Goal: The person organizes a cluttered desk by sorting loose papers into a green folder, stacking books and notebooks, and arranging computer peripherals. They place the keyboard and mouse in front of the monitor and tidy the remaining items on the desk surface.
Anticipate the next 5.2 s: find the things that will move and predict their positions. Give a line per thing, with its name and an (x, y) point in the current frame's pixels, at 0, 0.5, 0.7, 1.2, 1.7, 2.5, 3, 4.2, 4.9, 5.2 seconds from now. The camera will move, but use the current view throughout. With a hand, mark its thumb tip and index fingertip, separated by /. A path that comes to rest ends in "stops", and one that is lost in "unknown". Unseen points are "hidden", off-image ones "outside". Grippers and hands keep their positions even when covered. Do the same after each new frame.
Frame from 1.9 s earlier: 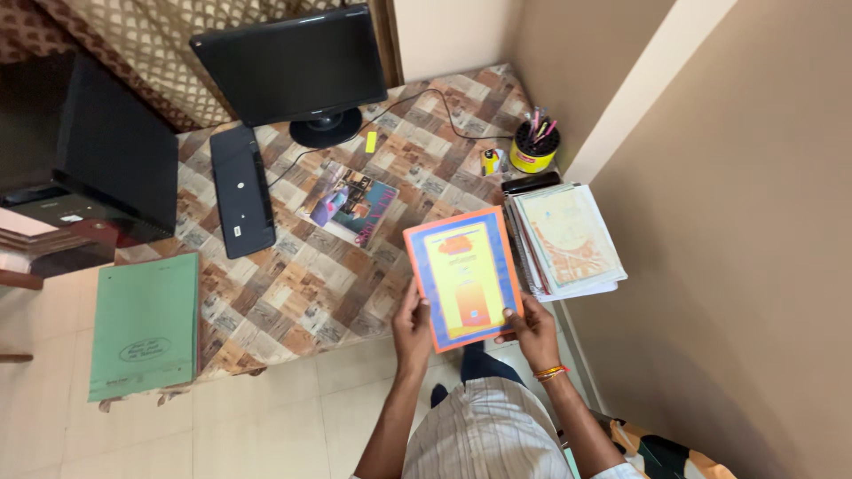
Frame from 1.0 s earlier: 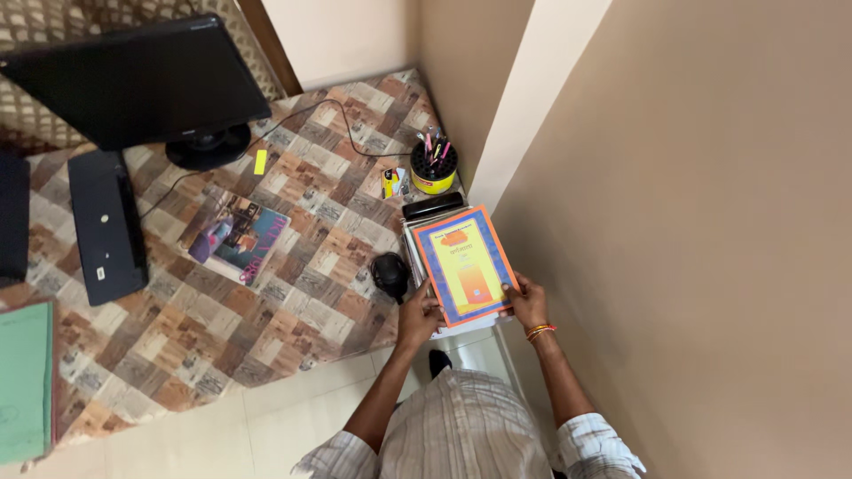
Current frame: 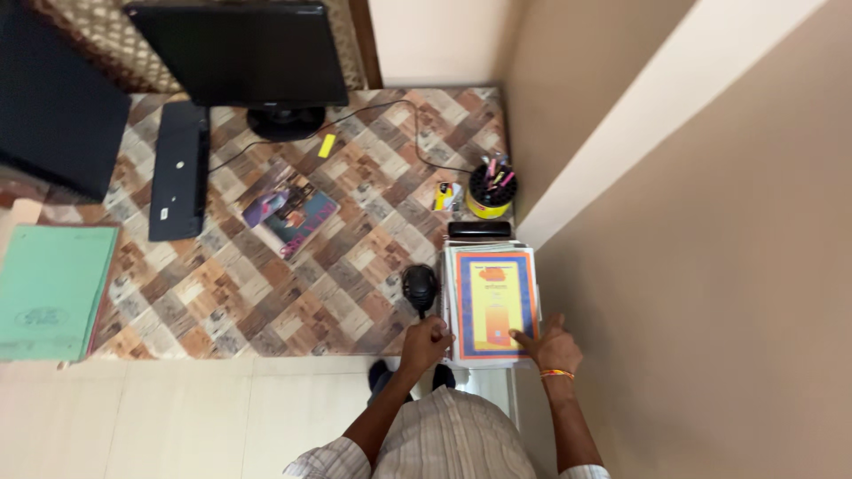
orange, blue and yellow book: (494, 305) (499, 287) (499, 287) (499, 287) (499, 287) (499, 287) (499, 287) (499, 287) hidden hidden
IKEA 1988 catalog: (289, 210) (289, 210) (289, 210) (292, 209) (287, 207) (380, 311) (399, 322) (493, 331) (497, 306) (499, 308)
left hand: (452, 336)/(442, 328) (337, 290)/(329, 284) (301, 268)/(293, 257) (287, 250)/(289, 241) (275, 267)/(282, 262) (306, 310)/(329, 304) (370, 368)/(362, 338) (448, 356)/(451, 326) (459, 337)/(453, 323) (461, 335)/(451, 329)
right hand: (509, 332)/(555, 322) (396, 255)/(403, 235) (350, 235)/(348, 219) (326, 212)/(333, 187) (317, 216)/(318, 203) (436, 233)/(421, 241) (477, 358)/(447, 318) (521, 352)/(542, 324) (526, 320)/(544, 294) (531, 321)/(548, 297)

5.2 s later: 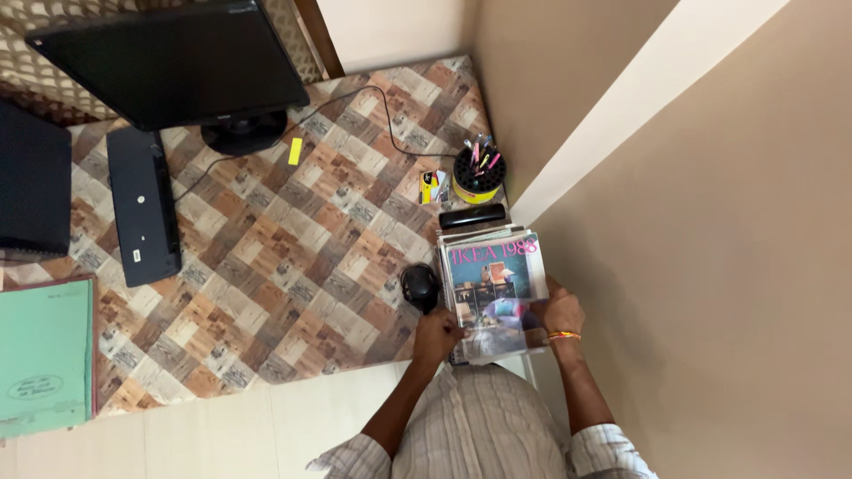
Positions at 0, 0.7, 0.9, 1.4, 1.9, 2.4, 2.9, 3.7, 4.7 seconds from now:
yellow sticky note strip: (294, 150) (294, 150) (294, 150) (294, 150) (291, 164) (336, 185) (403, 225) (423, 215) (390, 227)
clear plastic packet with yellow label: (434, 186) (434, 186) (434, 186) (434, 186) (434, 186) (434, 186) (423, 182) (381, 211) (355, 230)
left hand: (466, 331)/(455, 328) (439, 317)/(434, 314) (373, 280)/(367, 279) (302, 188)/(284, 180) (302, 178)/(300, 172) (330, 196)/(334, 193) (430, 201)/(417, 171) (383, 222)/(374, 210) (351, 241)/(345, 218)
right hand: (533, 303)/(545, 276) (485, 264)/(492, 237) (420, 249)/(421, 233) (325, 180)/(319, 174) (298, 169)/(295, 154) (348, 193)/(350, 188) (413, 239)/(416, 236) (434, 221)/(436, 217) (403, 229)/(411, 218)

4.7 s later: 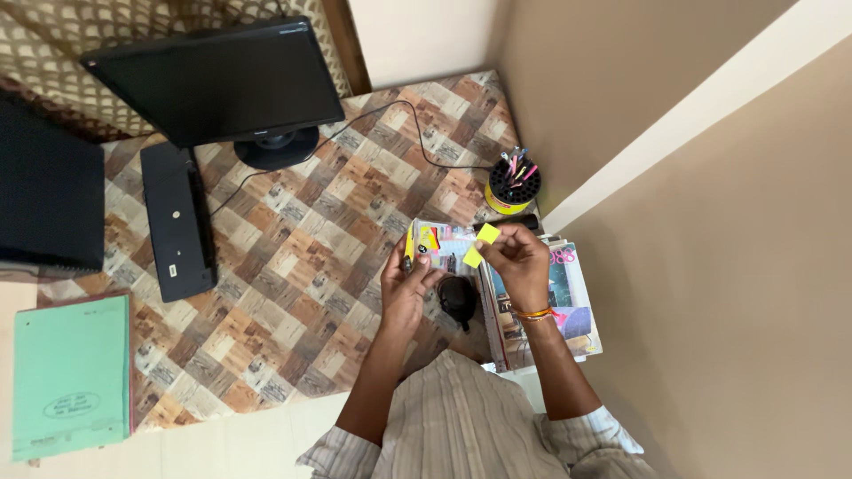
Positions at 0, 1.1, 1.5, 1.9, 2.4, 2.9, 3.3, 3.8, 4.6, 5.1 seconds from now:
yellow sticky note strip: (481, 245) (465, 248) (455, 247) (448, 256) (440, 256) (427, 259) (431, 256) hidden hidden hidden
clear plastic packet with yellow label: (435, 246) (428, 257) (428, 258) (436, 260) (435, 264) (428, 263) (431, 261) (442, 261) (458, 199) (441, 212)
left hand: (425, 257)/(415, 232) (423, 265)/(413, 244) (432, 264)/(418, 240) (437, 267)/(419, 241) (437, 272)/(420, 244) (426, 267)/(413, 249) (431, 269)/(404, 242) (430, 274)/(434, 261) (457, 212)/(457, 203) (429, 262)/(425, 247)
right hand: (482, 246)/(490, 234) (479, 247)/(487, 232) (474, 247)/(480, 238) (468, 252)/(472, 241) (464, 255)/(464, 248) (465, 257)/(461, 242) (452, 269)/(457, 244) (471, 266)/(479, 243) (493, 305)/(492, 296) (488, 296)/(486, 287)

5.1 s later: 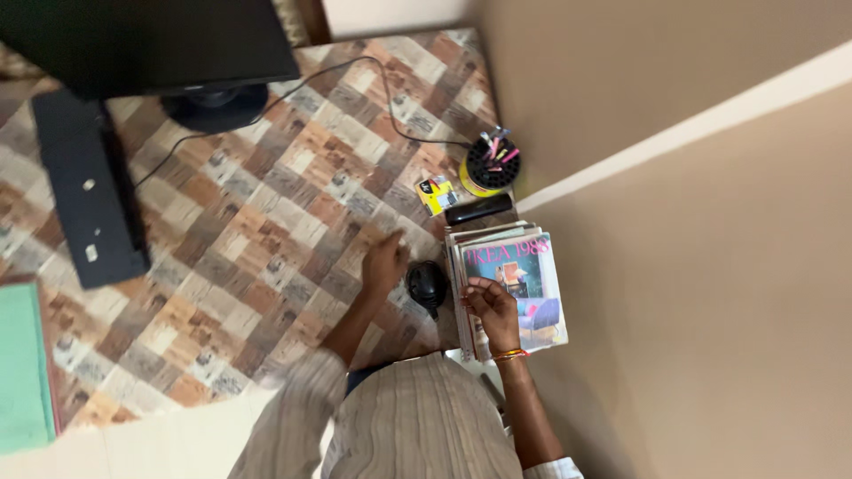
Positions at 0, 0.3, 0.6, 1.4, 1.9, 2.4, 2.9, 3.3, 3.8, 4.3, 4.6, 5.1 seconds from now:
black wired keyboard: (90, 188) (90, 188) (90, 188) (89, 199) (119, 384) outside outside outside outside outside outside outside
left hand: (406, 249)/(403, 232) (300, 352)/(289, 339) (222, 332)/(181, 326) (154, 281)/(95, 260) outside/(141, 445) outside outside outside outside outside outside outside
right hand: (473, 294)/(470, 282) (429, 291)/(423, 281) (396, 296)/(389, 286) (313, 369)/(312, 358) (239, 432)/(237, 408) outside outside outside outside outside outside outside

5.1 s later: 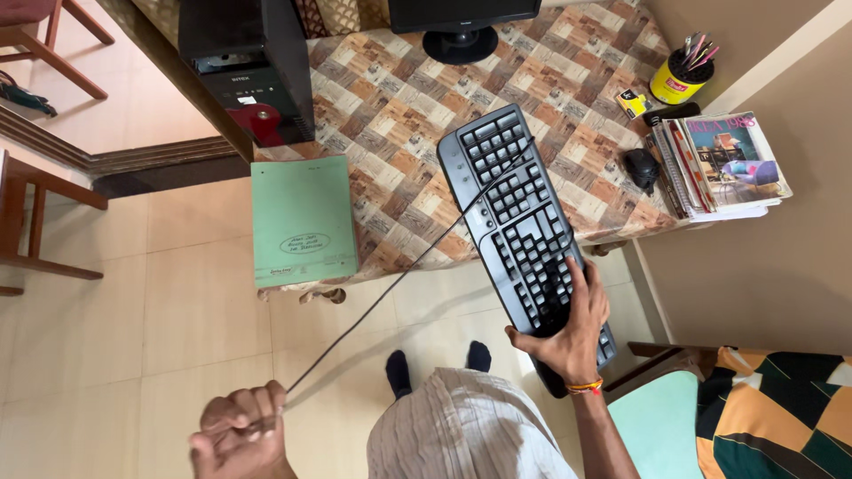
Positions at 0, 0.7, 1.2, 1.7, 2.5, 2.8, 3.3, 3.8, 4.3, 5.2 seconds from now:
black wired keyboard: (526, 239) (581, 223) (514, 232) (511, 256) (468, 356) (477, 323) (487, 258) (459, 338) (454, 336) (446, 265)
left hand: (193, 443)/(244, 429) (127, 435)/(170, 416) (367, 328)/(350, 292) (403, 310)/(411, 322) (368, 269)/(360, 263) (382, 267)/(373, 255) (369, 315)/(377, 327) (359, 285)/(356, 287) (334, 276)/(327, 265) (343, 285)/(336, 277)
right hand: (511, 333)/(571, 259) (546, 309)/(615, 251) (529, 345)/(568, 262) (538, 362)/(570, 278) (540, 422)/(496, 337) (524, 401)/(499, 314) (533, 370)/(545, 277) (534, 405)/(495, 320) (527, 404)/(481, 322) (479, 372)/(501, 280)

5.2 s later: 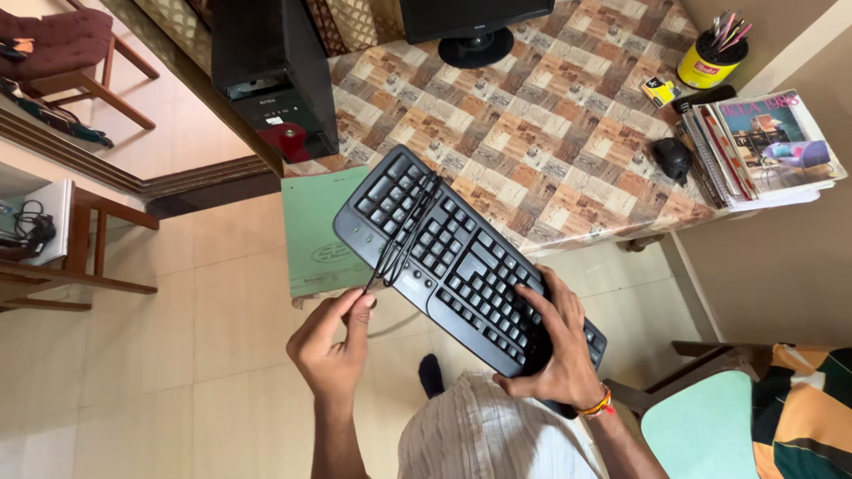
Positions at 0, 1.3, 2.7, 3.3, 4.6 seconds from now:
black wired keyboard: (466, 273) (442, 292) (484, 366) (489, 315) (452, 305)
left hand: (365, 296)/(358, 288) (373, 323)/(408, 326) (410, 245)/(404, 243) (412, 328)/(405, 321) (391, 260)/(378, 251)
right hand: (502, 379)/(521, 287) (514, 403)/(499, 296) (567, 434)/(513, 346) (536, 393)/(522, 301) (514, 379)/(472, 303)

